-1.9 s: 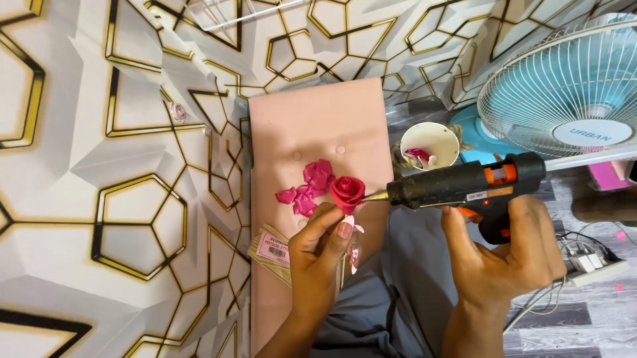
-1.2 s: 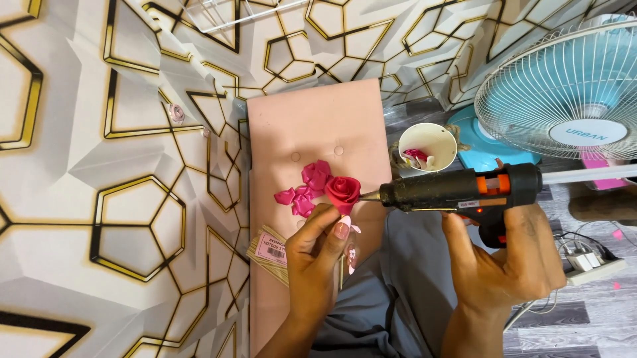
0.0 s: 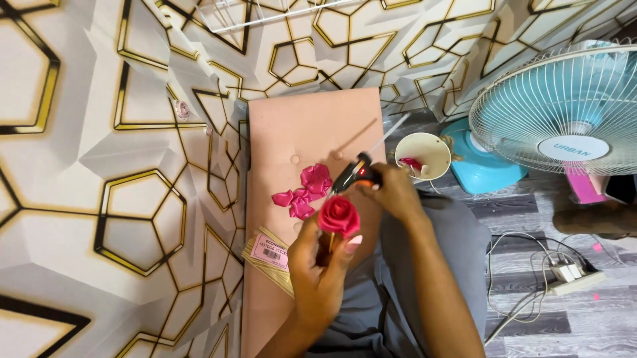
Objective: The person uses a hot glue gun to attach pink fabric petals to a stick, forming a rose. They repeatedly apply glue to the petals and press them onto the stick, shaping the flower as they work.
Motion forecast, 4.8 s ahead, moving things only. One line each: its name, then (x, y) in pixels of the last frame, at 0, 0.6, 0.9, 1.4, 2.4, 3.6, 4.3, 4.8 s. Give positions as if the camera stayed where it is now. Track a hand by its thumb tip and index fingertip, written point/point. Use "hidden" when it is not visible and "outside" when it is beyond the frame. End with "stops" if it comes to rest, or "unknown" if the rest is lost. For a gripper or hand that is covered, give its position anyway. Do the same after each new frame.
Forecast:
black hot glue gun: (354, 175) (347, 196) (347, 203) stops
pink fabric rose on a stick: (338, 216) (354, 257) (358, 273) (365, 291) (379, 348) (372, 299) (391, 288) (386, 298)
left hand: (354, 238)/(343, 208) (350, 270)/(358, 233) (354, 287)/(370, 248) (366, 301)/(378, 262) (373, 338)/(402, 319) (364, 307)/(376, 283) (386, 296)/(395, 272) (383, 292)/(397, 267)
right hand: (360, 187)/(370, 177) (355, 206)/(358, 180) (357, 209)/(359, 180) (357, 209)/(360, 183) (361, 201)/(366, 178) (369, 200)/(369, 181) (394, 318)/(410, 303) (395, 330)/(410, 315)

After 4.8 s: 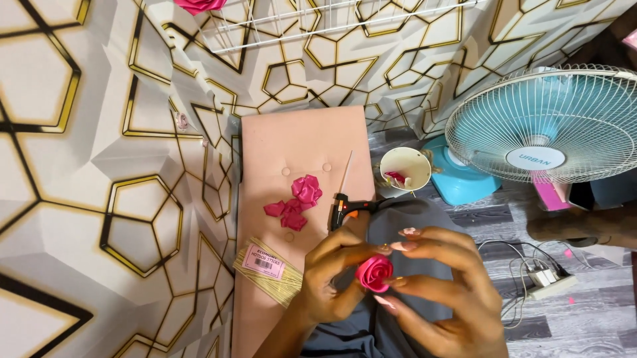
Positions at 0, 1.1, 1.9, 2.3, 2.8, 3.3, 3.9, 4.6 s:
pink fabric rose on a stick: (375, 272) (310, 246) (226, 261) (220, 260) (229, 254) (278, 232) (300, 231) (334, 254)
pink fabric petal: (274, 209) (274, 209) (274, 209) (274, 209) (266, 206) (302, 207) (331, 227) (359, 249)
left hand: (373, 269)/(383, 246) (299, 246)/(309, 231) (237, 258)/(248, 241) (234, 258)/(242, 243) (244, 249)/(244, 234) (293, 233)/(288, 222) (317, 236)/(316, 242) (344, 263)/(341, 267)
right hand: (384, 298)/(396, 281) (294, 255)/(295, 226) (294, 224)/(294, 216) (296, 204)/(298, 200) (279, 213)/(269, 204) (310, 214)/(313, 213) (335, 221)/(334, 197) (324, 259)/(323, 249)

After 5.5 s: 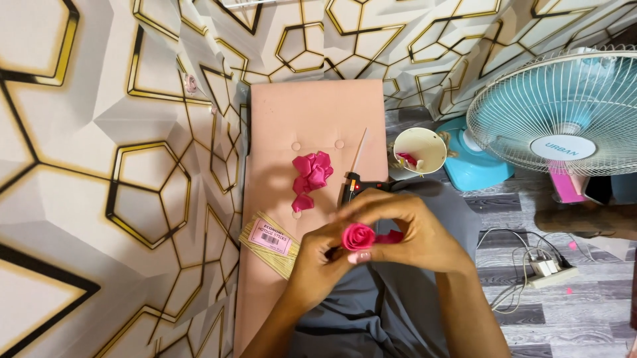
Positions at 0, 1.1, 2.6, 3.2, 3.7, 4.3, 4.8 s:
black hot glue gun: (351, 188) (353, 182) (367, 172) (368, 172) (375, 168) (378, 166) (379, 164)
pink fabric rose on a stick: (357, 237) (256, 181) (309, 182) (306, 182) stops
pink fabric petal: (389, 238) (286, 175) (376, 180) (373, 182) (377, 184) (385, 186) (380, 187)
left hand: (370, 252)/(369, 240) (281, 197)/(285, 192) (326, 198)/(328, 201) (323, 199)/(325, 201) (323, 198)/(326, 201) (325, 198)/(328, 203) (320, 198)/(324, 200)
right hand: (351, 261)/(343, 236) (363, 196)/(366, 172) (372, 182)/(388, 167) (375, 181)/(389, 166) (382, 178)/(396, 164) stops

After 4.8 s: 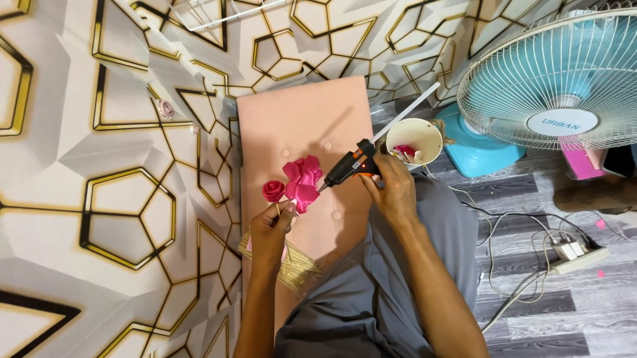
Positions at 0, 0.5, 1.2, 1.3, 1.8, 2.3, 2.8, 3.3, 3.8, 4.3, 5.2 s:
black hot glue gun: (351, 164) (342, 167) (348, 164) (345, 167) (347, 164) (351, 162) (348, 162) (342, 173) (337, 181) stops
pink fabric rose on a stick: (273, 191) (270, 200) (269, 197) (272, 196) (279, 192) (276, 194) (276, 195) (269, 202) (316, 212) (331, 231) (323, 242)
pink fabric petal: (304, 195) (310, 200) (289, 195) (291, 195) (298, 190) (297, 191) (300, 194) (315, 205) (367, 237) (379, 279) (361, 300)
left hand: (292, 204)/(298, 205) (290, 214)/(295, 210) (276, 210)/(278, 229) (278, 209)/(279, 228) (287, 205)/(288, 223) (286, 204)/(290, 223) (286, 206)/(291, 221) (293, 215)/(303, 228) (338, 248)/(344, 254) (348, 273)/(355, 277) (316, 272)/(344, 269)
right hand: (360, 173)/(372, 159) (347, 177)/(355, 159) (350, 182)/(363, 160) (347, 183)/(361, 160) (350, 178)/(365, 158) (354, 176)/(370, 157) (352, 174)/(367, 157) (356, 185)/(355, 167) (356, 238)/(340, 228) (362, 267)/(363, 265) (388, 298)/(398, 293)

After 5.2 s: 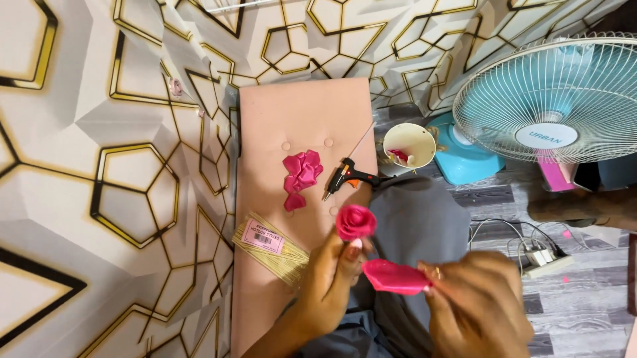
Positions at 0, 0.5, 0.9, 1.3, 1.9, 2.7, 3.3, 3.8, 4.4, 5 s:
pink fabric rose on a stick: (355, 223) (390, 270) (400, 293) (401, 303) (399, 323) (400, 324) (398, 318) (399, 315) (398, 319) (417, 327)
pink fabric petal: (395, 277) (375, 320) (376, 324) (372, 336) (359, 335) (371, 333) (375, 328) (377, 321) (364, 320) (382, 326)
left hand: (353, 250)/(372, 251) (391, 292)/(396, 285) (387, 298)/(393, 300) (393, 292)/(377, 301) (389, 280)/(372, 302) (375, 291)/(355, 284) (358, 263)/(347, 280) (360, 256)/(349, 274) (371, 294)/(369, 284) (391, 302)/(379, 286)
right hand: (420, 276)/(434, 270) (419, 311)/(420, 315) (424, 333)/(427, 329) (427, 326)/(436, 320) (423, 330)/(432, 321) (444, 303)/(411, 284) (415, 291)/(396, 286) (417, 293)/(397, 285) (463, 320)/(399, 295) (442, 355)/(410, 300)

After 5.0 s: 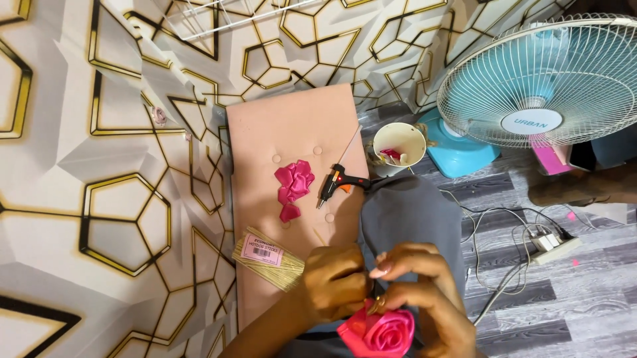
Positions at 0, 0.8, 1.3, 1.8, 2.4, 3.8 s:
pink fabric rose on a stick: (387, 331) (405, 307) (406, 312) (397, 296) (389, 331) (393, 266)
pink fabric petal: (353, 333) (381, 310) (390, 312) (383, 295) (367, 331) (371, 260)
left hand: (360, 309)/(357, 292) (377, 265)/(365, 272) (369, 251)/(368, 271) (372, 263)/(370, 265) (367, 311)/(381, 298) (386, 287)/(391, 262)
right hand: outside/(380, 304) (353, 302)/(397, 275) (382, 287)/(390, 276) (384, 271)/(384, 265) (436, 334)/(386, 265) (396, 277)/(402, 273)

